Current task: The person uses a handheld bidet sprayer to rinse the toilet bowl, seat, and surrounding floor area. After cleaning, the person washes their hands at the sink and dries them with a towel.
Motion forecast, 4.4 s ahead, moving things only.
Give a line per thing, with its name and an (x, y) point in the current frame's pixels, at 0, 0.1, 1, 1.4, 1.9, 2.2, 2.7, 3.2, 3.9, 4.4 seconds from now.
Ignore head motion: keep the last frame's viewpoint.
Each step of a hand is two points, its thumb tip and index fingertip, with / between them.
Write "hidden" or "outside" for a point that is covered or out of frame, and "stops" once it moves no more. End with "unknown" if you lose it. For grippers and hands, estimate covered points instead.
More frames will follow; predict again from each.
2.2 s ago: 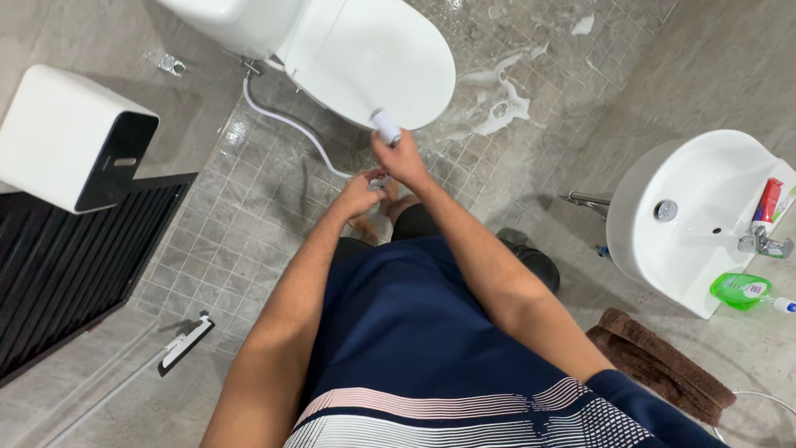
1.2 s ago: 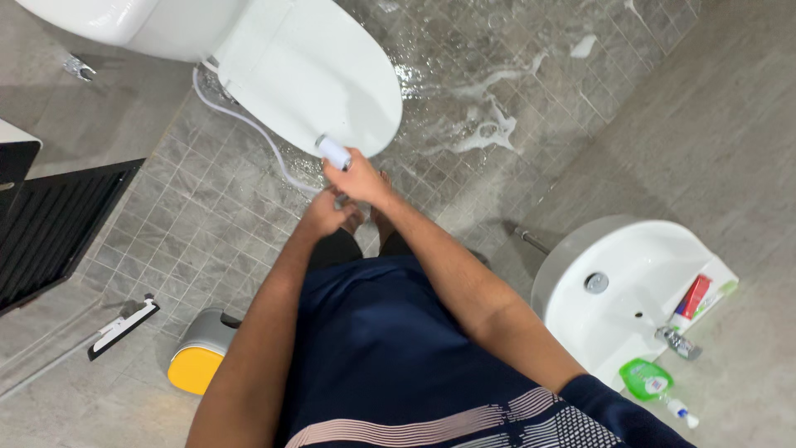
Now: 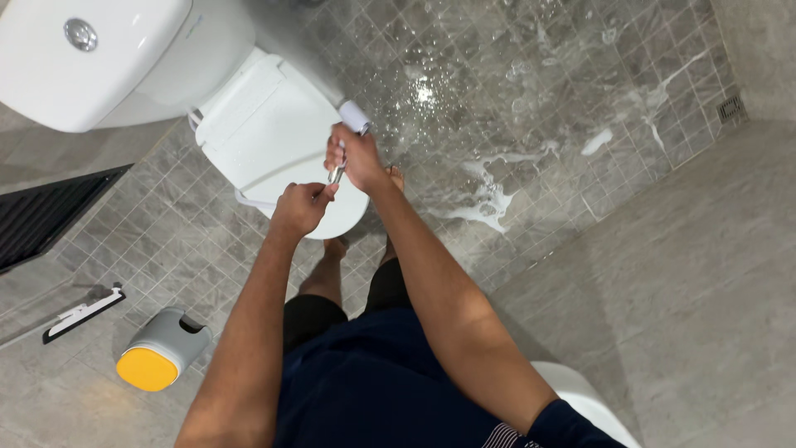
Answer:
white handheld bidet sprayer with hose: (353, 126) (357, 121) (333, 118) (346, 112) (331, 115) (343, 118) (348, 115) (353, 116) (346, 125) (352, 135)
left hand: (335, 186)/(328, 198) (334, 184)/(329, 193) (335, 184)/(324, 187) (336, 188)/(327, 183) (330, 180)/(320, 185) (334, 182)/(325, 184) (330, 169)/(323, 156) (318, 169)/(310, 157) (312, 172)/(305, 161) (309, 182)/(302, 168)
right hand: (333, 129)/(340, 140) (336, 129)/(344, 138) (315, 126)/(324, 135) (329, 118)/(334, 131) (316, 124)/(324, 131) (322, 122)/(332, 134) (328, 122)/(334, 133) (337, 126)/(341, 137) (327, 135)/(333, 145) (336, 139)/(338, 151)

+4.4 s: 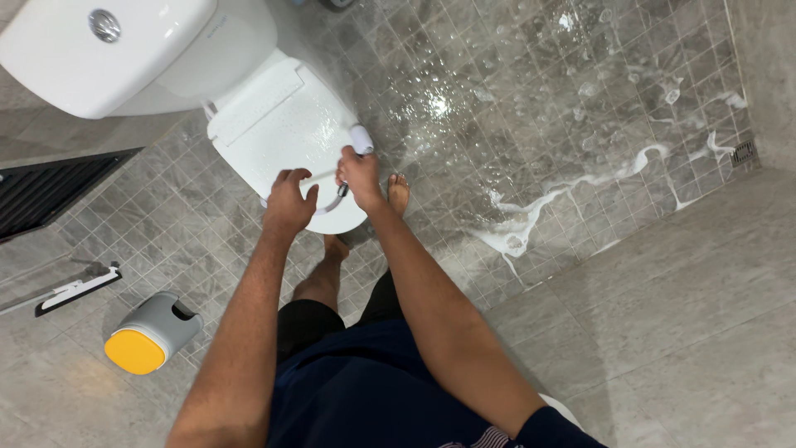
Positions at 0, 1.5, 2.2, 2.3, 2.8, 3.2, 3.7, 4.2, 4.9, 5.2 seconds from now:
white handheld bidet sprayer with hose: (361, 146) (230, 265) (183, 277) (168, 282) (137, 289) (153, 294) (192, 286) (226, 284) (187, 278) (174, 294)
left hand: (313, 189)/(308, 174) (190, 290)/(188, 277) (114, 290)/(119, 277) (98, 291)/(103, 279) (87, 287)/(89, 277) (87, 284)/(89, 275) (110, 284)/(115, 272) (109, 277)/(114, 265) (85, 264)/(94, 255) (80, 260)/(86, 251)
right hand: (345, 148)/(346, 160) (222, 273)/(230, 281) (174, 275)/(169, 286) (159, 283)/(155, 294) (130, 288)/(127, 300) (146, 287)/(140, 297) (180, 282)/(176, 293) (213, 279)/(208, 291) (173, 274)/(170, 283) (158, 284)/(152, 291)

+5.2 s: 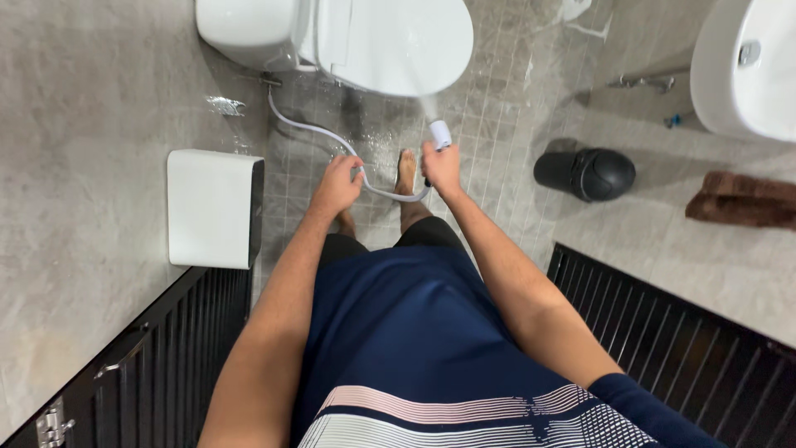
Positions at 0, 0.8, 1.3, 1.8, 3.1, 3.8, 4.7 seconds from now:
white handheld bidet sprayer with hose: (440, 139) (426, 213) (405, 230) (370, 243) (425, 247) (492, 206) (538, 107)
left hand: (362, 173)/(360, 163) (389, 214)/(387, 206) (370, 238)/(368, 227) (334, 255)/(335, 244) (386, 249)/(388, 240) (458, 212)/(457, 203) (496, 124)/(495, 116)
right hand: (422, 145)/(422, 159) (422, 216)/(424, 222) (397, 233)/(401, 240) (361, 247)/(362, 252) (414, 245)/(412, 256) (480, 207)/(478, 218) (522, 108)/(523, 116)

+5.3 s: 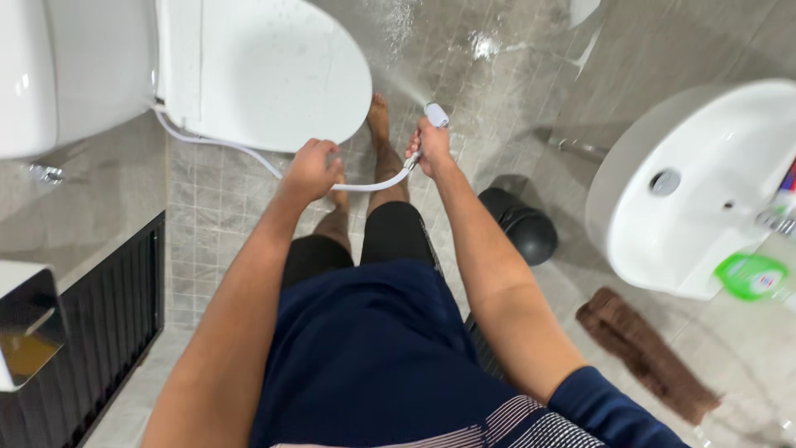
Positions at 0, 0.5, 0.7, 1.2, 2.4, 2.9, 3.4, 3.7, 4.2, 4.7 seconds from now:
white handheld bidet sprayer with hose: (435, 121) (416, 58) (390, 29) outside (380, 142) (332, 208) (309, 217) (310, 235) (285, 220) (316, 229)
left hand: (338, 162)/(336, 151) (346, 83)/(344, 75) (339, 76)/(339, 69) (312, 70)/(307, 63) (322, 183)/(320, 177) (305, 270)/(301, 263) (289, 288)/(285, 281) (288, 300)/(285, 292) (254, 299)/(250, 292) (274, 305)/(271, 299)
right hand: (419, 124)/(421, 134) (400, 65)/(407, 74) (376, 39)/(383, 48) (314, 4)/(323, 13) (371, 147)/(375, 159) (317, 218)/(323, 230) (303, 224)/(313, 234) (304, 244)/(313, 251) (281, 226)/(286, 233) (308, 231)/(310, 241)

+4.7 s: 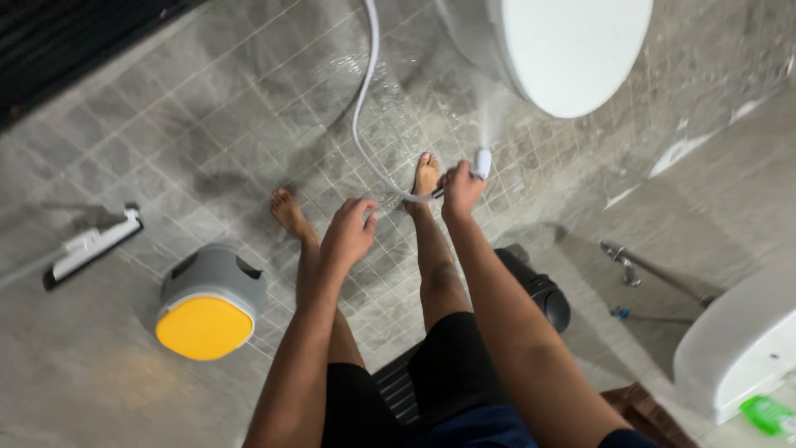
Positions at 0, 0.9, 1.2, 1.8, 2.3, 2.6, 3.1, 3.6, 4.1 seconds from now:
white handheld bidet sprayer with hose: (479, 167) (587, 183) (591, 178) (582, 184) (633, 131) (651, 110) outside outside (615, 78)
white toilet lid: (576, 45) (576, 45) (531, 32) (677, 17) outside outside outside stops
left hand: (375, 216)/(374, 206) (526, 115)/(517, 114) (518, 105)/(509, 116) (599, 84)/(601, 90) outside outside outside outside outside
right hand: (460, 163)/(454, 175) (594, 174)/(581, 181) (597, 168)/(585, 174) (571, 176)/(570, 185) (620, 127)/(614, 140) (636, 101)/(629, 121) outside/(651, 13) outside (610, 80)/(600, 95)

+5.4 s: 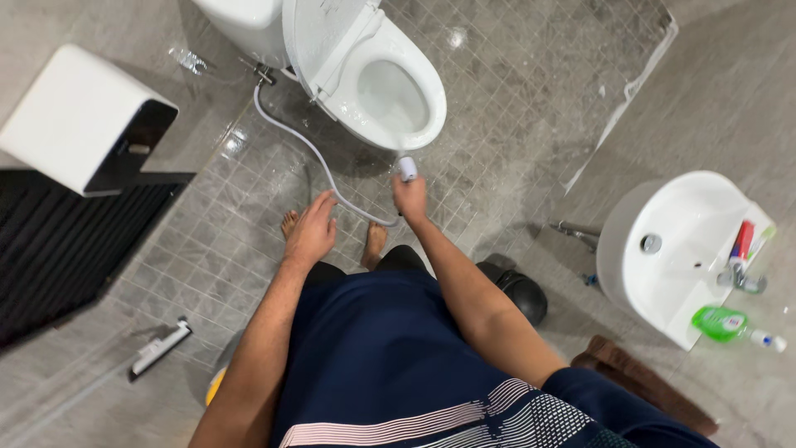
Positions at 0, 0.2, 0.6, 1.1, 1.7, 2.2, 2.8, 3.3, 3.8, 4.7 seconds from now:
white handheld bidet sprayer with hose: (408, 173) (403, 169) (398, 154) (422, 133) (453, 145) (454, 179) (406, 192) (369, 174) (388, 172) (392, 165)
left hand: (333, 222)/(335, 201) (313, 211)/(318, 189) (310, 191)/(317, 170) (346, 182)/(347, 164) (375, 179)/(377, 163) (366, 191)/(370, 177) (325, 207)/(329, 192) (301, 212)/(304, 196) (312, 213)/(315, 197) (322, 211)/(326, 197)
right hand: (395, 176)/(397, 188) (389, 171)/(387, 185) (386, 152)/(382, 165) (410, 133)/(408, 147) (442, 145)/(437, 157) (442, 176)/(439, 188) (395, 191)/(392, 202) (362, 176)/(362, 188) (372, 175)/(371, 187) (385, 161)/(380, 175)

